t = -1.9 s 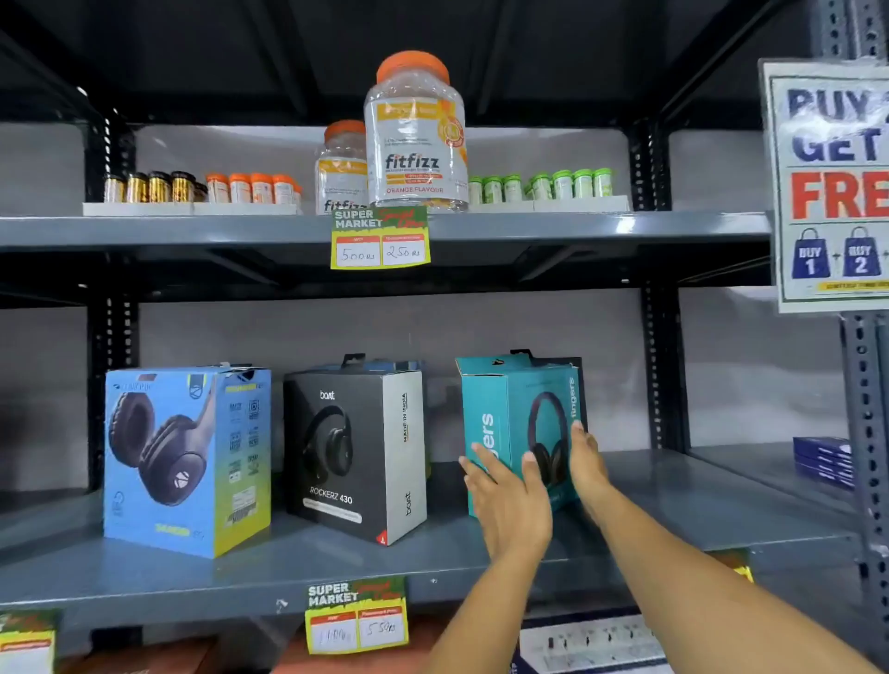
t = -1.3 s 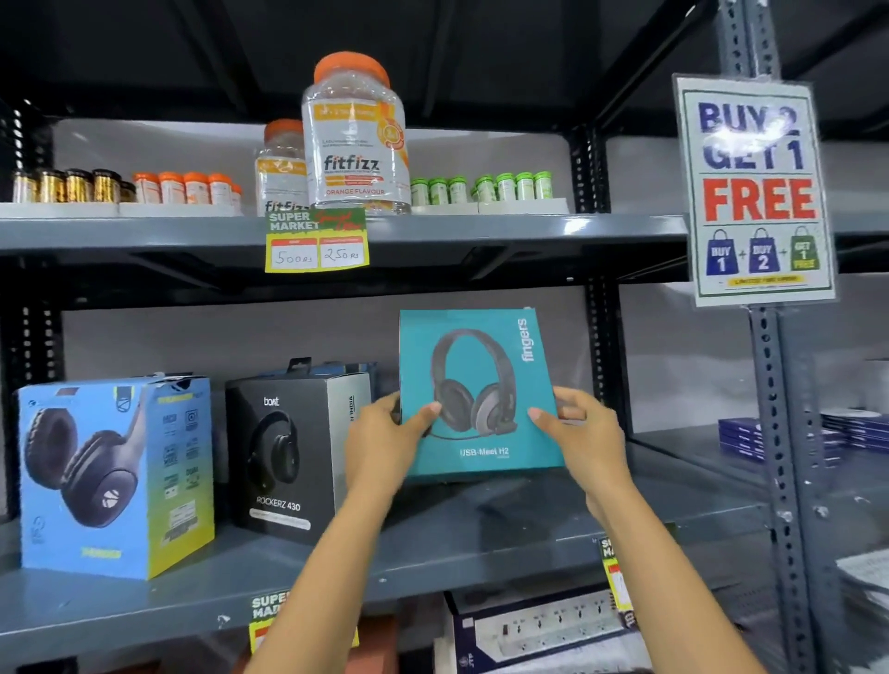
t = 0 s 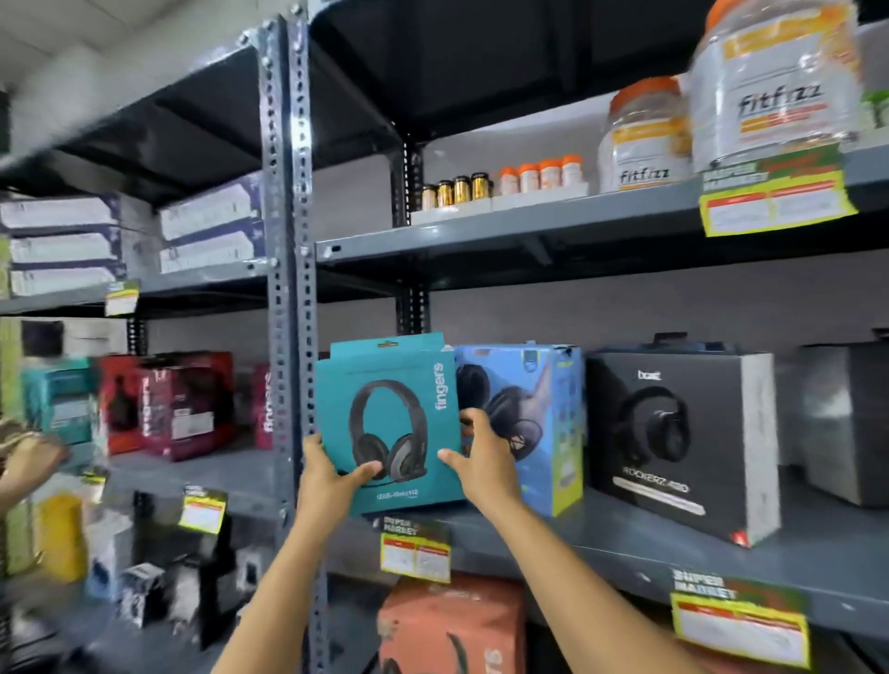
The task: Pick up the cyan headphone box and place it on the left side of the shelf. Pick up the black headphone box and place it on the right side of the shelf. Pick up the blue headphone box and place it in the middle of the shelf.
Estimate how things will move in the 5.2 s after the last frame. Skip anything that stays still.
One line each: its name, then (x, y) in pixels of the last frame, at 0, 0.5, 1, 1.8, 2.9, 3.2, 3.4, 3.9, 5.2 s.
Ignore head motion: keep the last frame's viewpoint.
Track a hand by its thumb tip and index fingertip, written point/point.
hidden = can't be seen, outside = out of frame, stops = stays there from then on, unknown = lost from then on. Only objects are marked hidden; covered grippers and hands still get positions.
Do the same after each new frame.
cyan Fingers headphone box: (390, 425) (400, 423) (429, 422) (392, 423) stops
black boAt Rockerz headphone box: (676, 438) (676, 438) (676, 438) (670, 435) (736, 360) (843, 392) outside outside outside
blue Zebronics headphone box: (525, 424) (525, 424) (525, 424) (525, 424) (525, 424) (525, 424) (525, 424) (525, 424) (555, 431)
left hand: (378, 465)/(335, 442) (381, 455)/(350, 435) (419, 455)/(369, 426) (601, 436)/(591, 441) (659, 392)/(648, 374) (777, 438)/(773, 420) (872, 479)/(839, 449) outside (481, 449)/(470, 434)
right hand: (439, 450)/(456, 420) (442, 455)/(459, 421) (475, 463)/(487, 412) (736, 480)/(763, 459) outside outside outside outside (600, 475)/(619, 423)

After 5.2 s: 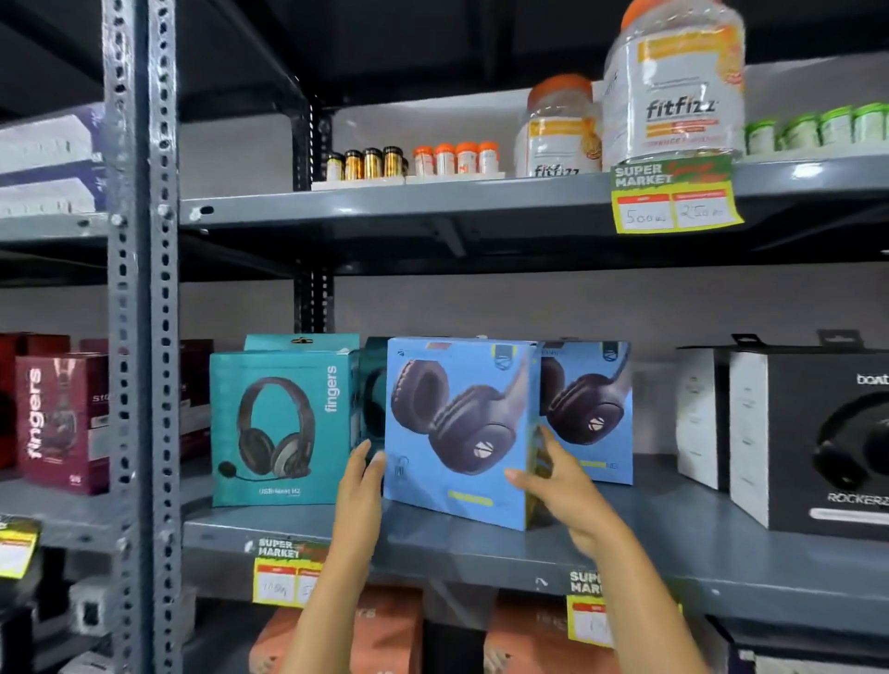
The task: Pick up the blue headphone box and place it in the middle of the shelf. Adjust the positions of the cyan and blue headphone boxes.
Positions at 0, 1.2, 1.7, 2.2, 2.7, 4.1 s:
cyan Fingers headphone box: (283, 422) (283, 422) (283, 422) (283, 422) (283, 422) (376, 430)
blue Zebronics headphone box: (461, 431) (531, 414) (557, 406) (568, 436) (585, 438) (585, 438)
left hand: (380, 453)/(370, 436) (465, 445)/(468, 430) (498, 447)/(484, 425) (515, 477)/(501, 454) (297, 434)/(267, 404) (318, 407)/(345, 427)
right hand: (505, 475)/(525, 421) (613, 452)/(604, 429) (640, 452)/(634, 426) (642, 487)/(646, 460) (446, 432)/(453, 404) (424, 418)/(405, 438)

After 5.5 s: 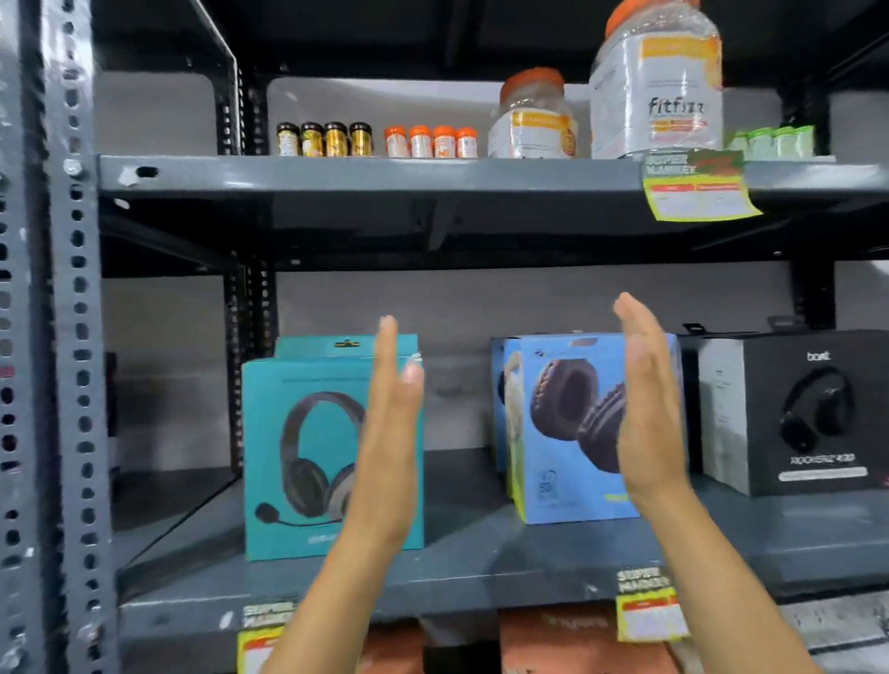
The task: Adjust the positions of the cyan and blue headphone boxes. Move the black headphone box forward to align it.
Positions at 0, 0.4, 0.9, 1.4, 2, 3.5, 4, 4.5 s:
black boAt Rockerz headphone box: (803, 413) (803, 413) (803, 413) (803, 413) (803, 413) (760, 415) (758, 415) (781, 422)
left hand: (413, 369)/(389, 319) (524, 405)/(559, 424) (549, 395)/(552, 429) (520, 409)/(553, 443) (521, 422)/(559, 450) (699, 384)/(737, 406) (698, 392)/(746, 418) (715, 401)/(754, 422)
right hand: (636, 340)/(625, 299) (703, 399)/(680, 406) (623, 412)/(636, 434) (626, 420)/(648, 447) (634, 424)/(652, 449) (827, 393)/(835, 419) (811, 400)/(840, 423) (847, 409)/(885, 432)

